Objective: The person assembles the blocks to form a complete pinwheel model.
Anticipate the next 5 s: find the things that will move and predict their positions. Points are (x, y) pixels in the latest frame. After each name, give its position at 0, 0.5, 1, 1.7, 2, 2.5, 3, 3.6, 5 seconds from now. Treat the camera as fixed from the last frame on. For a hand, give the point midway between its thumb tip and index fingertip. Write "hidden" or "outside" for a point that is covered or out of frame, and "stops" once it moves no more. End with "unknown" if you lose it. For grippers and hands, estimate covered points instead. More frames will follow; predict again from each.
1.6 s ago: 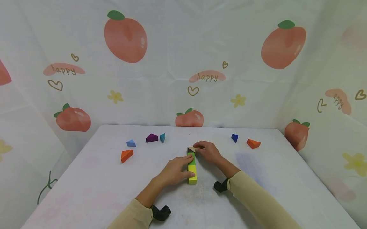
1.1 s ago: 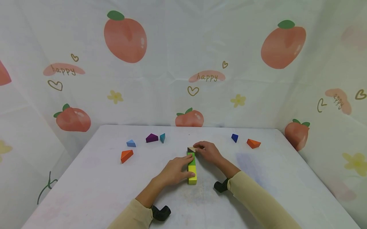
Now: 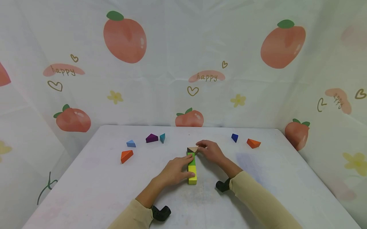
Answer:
dark blue triangular block: (235, 137) (235, 137) (235, 137) (234, 137) (233, 137) (235, 137) (234, 141) (232, 141) (224, 137)
right hand: (195, 147) (201, 145) (209, 143) (224, 137) (228, 137) (231, 138) (233, 140) (232, 141) (223, 137)

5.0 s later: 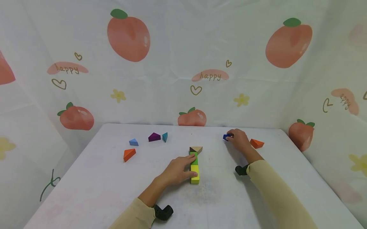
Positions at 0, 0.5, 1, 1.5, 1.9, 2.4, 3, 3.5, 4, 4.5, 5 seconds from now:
dark blue triangular block: (227, 137) (217, 135) (209, 136) (202, 139) (198, 140) (196, 141) (195, 143) stops
right hand: (226, 137) (215, 135) (207, 136) (200, 139) (196, 140) (193, 141) (193, 140) (193, 142) stops

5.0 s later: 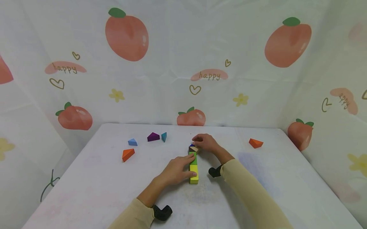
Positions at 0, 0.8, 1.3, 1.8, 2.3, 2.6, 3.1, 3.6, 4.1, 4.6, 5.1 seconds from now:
right hand: (191, 143) (192, 143) (194, 143) (201, 143) (212, 142) (221, 140) (235, 137) (246, 137) (252, 141) stops

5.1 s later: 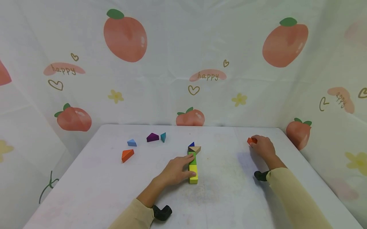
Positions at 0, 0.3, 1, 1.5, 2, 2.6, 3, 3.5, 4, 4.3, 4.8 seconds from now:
orange triangular block: (252, 141) (250, 140) (239, 136) (230, 133) (221, 131) (208, 133) (203, 135) (199, 136) (196, 137) stops
right hand: (251, 142) (249, 142) (238, 137) (229, 133) (220, 132) (206, 134) (202, 136) (197, 137) (195, 138) stops

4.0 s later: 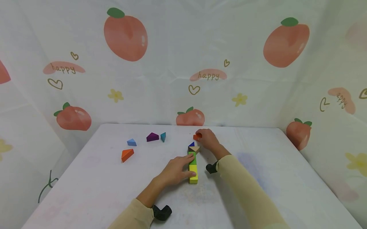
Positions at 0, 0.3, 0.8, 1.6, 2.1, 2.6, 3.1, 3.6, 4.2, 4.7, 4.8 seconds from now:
orange triangular block: (197, 137) (195, 137) (195, 137) (193, 138) (191, 139) stops

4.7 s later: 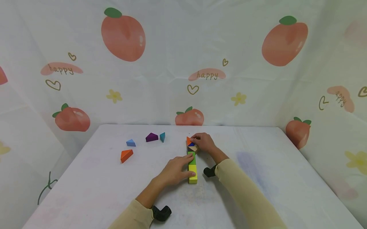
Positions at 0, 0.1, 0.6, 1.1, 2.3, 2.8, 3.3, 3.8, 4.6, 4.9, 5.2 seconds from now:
right hand: (189, 140) (189, 140) (189, 141) (191, 140) (196, 151) (194, 158) (191, 161) stops

